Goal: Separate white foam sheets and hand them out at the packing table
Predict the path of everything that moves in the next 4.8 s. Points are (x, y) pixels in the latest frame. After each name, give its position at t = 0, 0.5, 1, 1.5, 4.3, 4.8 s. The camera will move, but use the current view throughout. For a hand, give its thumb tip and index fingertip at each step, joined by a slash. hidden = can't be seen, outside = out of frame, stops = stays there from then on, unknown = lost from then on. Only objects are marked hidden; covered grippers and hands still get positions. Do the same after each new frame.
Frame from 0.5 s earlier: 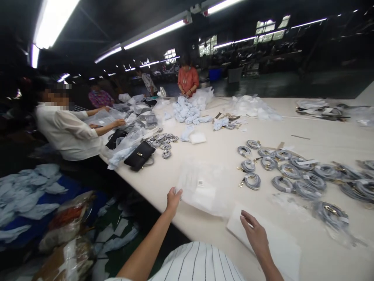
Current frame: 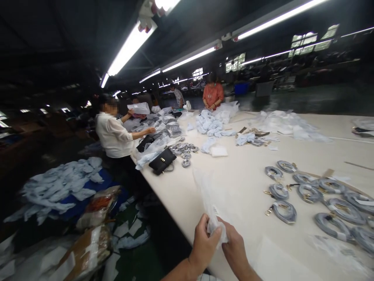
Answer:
translucent plastic bag with barcode: (212, 203) (207, 209) (202, 200) (181, 193) (364, 274) (364, 274)
stack of long white foam sheets: (280, 263) (280, 263) (280, 263) (280, 263) hidden (173, 197)
left hand: (219, 227)/(214, 225) (183, 204)/(184, 192) (195, 198)/(193, 194) (181, 208)/(173, 200) (169, 213)/(171, 198) (157, 189)/(162, 188)
right hand: (221, 231)/(217, 215) (227, 231)/(220, 230) (241, 221)/(232, 207) outside unknown

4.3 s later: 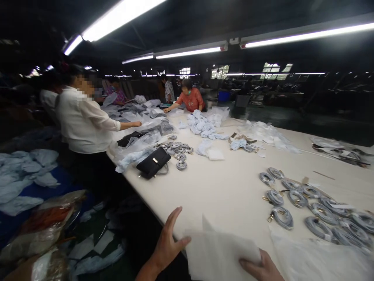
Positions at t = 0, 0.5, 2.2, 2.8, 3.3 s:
stack of long white foam sheets: hidden (175, 207) hidden (229, 200) (229, 200)
small white foam sheet: hidden hidden (152, 131) (165, 141) (219, 153)
small white foam sheet: hidden hidden (147, 125) (164, 133) (188, 138)
left hand: (188, 238)/(181, 213) (164, 202)/(169, 200) (148, 128)/(146, 129) (161, 133)/(163, 134) (186, 138)/(186, 139)

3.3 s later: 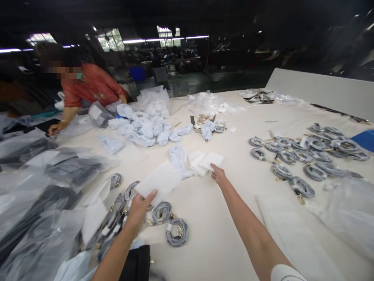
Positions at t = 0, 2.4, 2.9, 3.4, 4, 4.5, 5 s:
small white foam sheet: (210, 162) (191, 158) hidden hidden hidden hidden hidden
small white foam sheet: (159, 181) (166, 169) (187, 155) (194, 158) (182, 159) hidden hidden
small white foam sheet: hidden hidden hidden (91, 207) (136, 171) (173, 160) (164, 161)
small white foam sheet: (93, 219) (93, 219) (93, 219) (93, 219) (93, 219) (90, 212) (66, 210)
left hand: (156, 190)/(155, 186) (168, 180)/(161, 177) (180, 176)/(174, 171) (97, 201)/(91, 194) (141, 193)/(146, 179) (98, 227)/(93, 218) (62, 223)/(64, 221)
right hand: (212, 163)/(213, 166) (195, 158)/(199, 155) (190, 158)/(194, 154) (196, 159)/(200, 151) (150, 169)/(148, 169) (198, 158)/(202, 155) unknown

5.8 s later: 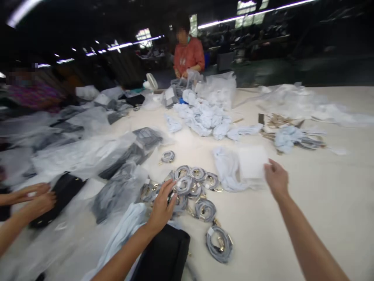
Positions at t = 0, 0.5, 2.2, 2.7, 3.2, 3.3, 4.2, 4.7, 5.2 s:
bunch of large white foam sheets: (187, 140) (187, 140) (179, 134) (186, 144) outside outside outside outside hidden
left hand: (174, 194)/(176, 183) (148, 168)/(143, 163) (158, 196)/(161, 194) (158, 190)/(161, 192) (203, 232)/(209, 221) outside/(249, 271) outside/(219, 258) outside unknown
right hand: (264, 164)/(264, 160) (267, 184)/(267, 175) (180, 140)/(189, 136) (197, 146)/(197, 146) outside outside outside outside unknown

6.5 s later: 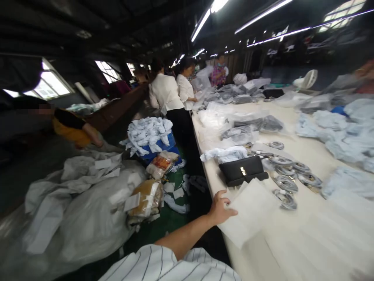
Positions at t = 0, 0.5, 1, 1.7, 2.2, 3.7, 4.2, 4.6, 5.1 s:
bunch of large white foam sheets: (248, 211) (262, 213) (240, 221) (238, 216) (247, 226) hidden outside outside outside
left hand: (240, 216)/(230, 208) (244, 238)/(244, 221) (223, 199)/(244, 207) (219, 202)/(230, 203) (250, 221)/(245, 211) unknown

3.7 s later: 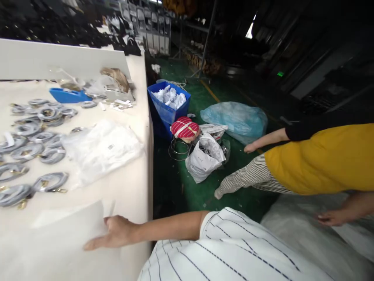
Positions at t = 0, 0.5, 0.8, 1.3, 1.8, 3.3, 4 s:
bunch of large white foam sheets: (58, 246) (62, 272) outside outside outside outside (59, 233)
right hand: (75, 265)/(100, 239) (76, 232)/(83, 230) (42, 270)/(43, 245) outside outside outside (50, 228)/(59, 220)

